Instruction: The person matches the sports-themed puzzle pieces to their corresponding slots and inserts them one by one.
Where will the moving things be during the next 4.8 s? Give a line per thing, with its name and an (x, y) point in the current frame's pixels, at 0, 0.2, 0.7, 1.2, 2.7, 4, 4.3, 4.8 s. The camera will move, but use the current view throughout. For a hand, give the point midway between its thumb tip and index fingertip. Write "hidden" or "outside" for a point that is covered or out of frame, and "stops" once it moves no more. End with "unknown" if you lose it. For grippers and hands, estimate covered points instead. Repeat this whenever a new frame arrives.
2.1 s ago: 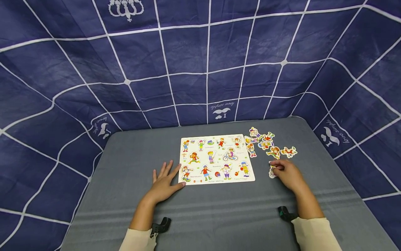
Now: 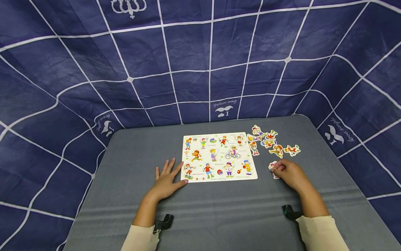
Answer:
pink-capped child puzzle piece: (275, 169) (275, 169) (275, 168) (273, 165) (252, 157) (224, 148) (219, 145) (211, 144)
right hand: (275, 172) (275, 173) (275, 171) (272, 168) (252, 158) (222, 149) (216, 146) (208, 143)

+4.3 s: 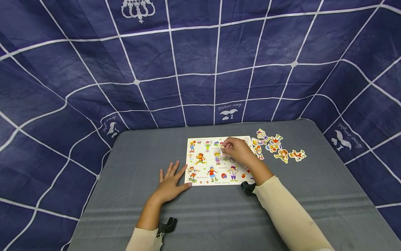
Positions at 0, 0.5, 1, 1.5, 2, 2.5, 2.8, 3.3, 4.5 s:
pink-capped child puzzle piece: (224, 149) (216, 147) (210, 146) stops
right hand: (221, 149) (213, 146) (207, 146) stops

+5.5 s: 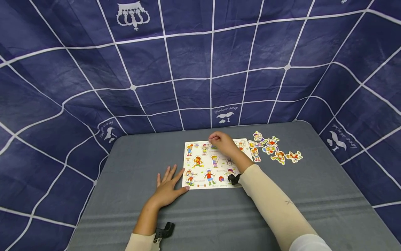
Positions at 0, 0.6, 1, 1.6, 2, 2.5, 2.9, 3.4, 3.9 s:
right hand: (207, 140) (216, 139) (228, 141) (246, 145) (254, 149) (254, 153) stops

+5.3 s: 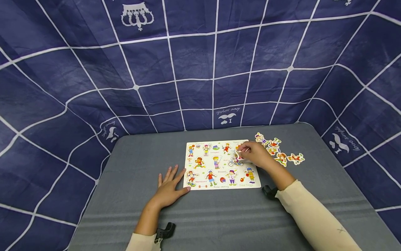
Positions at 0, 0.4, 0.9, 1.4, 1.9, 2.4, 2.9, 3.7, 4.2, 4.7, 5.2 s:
orange-haired basketball player puzzle piece: (239, 153) (230, 151) (223, 151) (215, 151) (207, 150) (199, 150) (193, 150) stops
right hand: (239, 153) (229, 153) (220, 153) (213, 151) (204, 151) (194, 152) (190, 152) stops

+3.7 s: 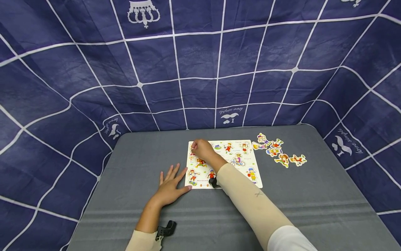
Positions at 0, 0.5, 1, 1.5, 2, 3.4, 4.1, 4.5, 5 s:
right hand: (190, 151) (190, 150) (190, 151) (190, 150) (191, 147) (218, 141) (237, 139) (248, 139) (258, 141)

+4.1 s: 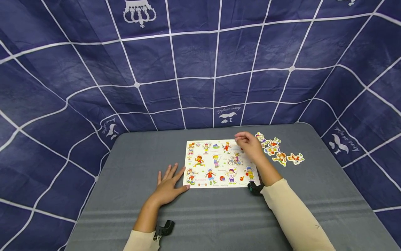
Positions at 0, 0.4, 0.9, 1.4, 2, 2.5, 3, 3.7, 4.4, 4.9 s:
blond golfer puzzle piece: (258, 145) (258, 145) (258, 145) (258, 145) (257, 145) (258, 144) (257, 141) (254, 140) (244, 143) (234, 149)
right hand: (234, 138) (245, 138) (256, 140) (257, 143) (258, 145) (259, 145) (259, 144) (254, 141) (244, 143) (233, 149)

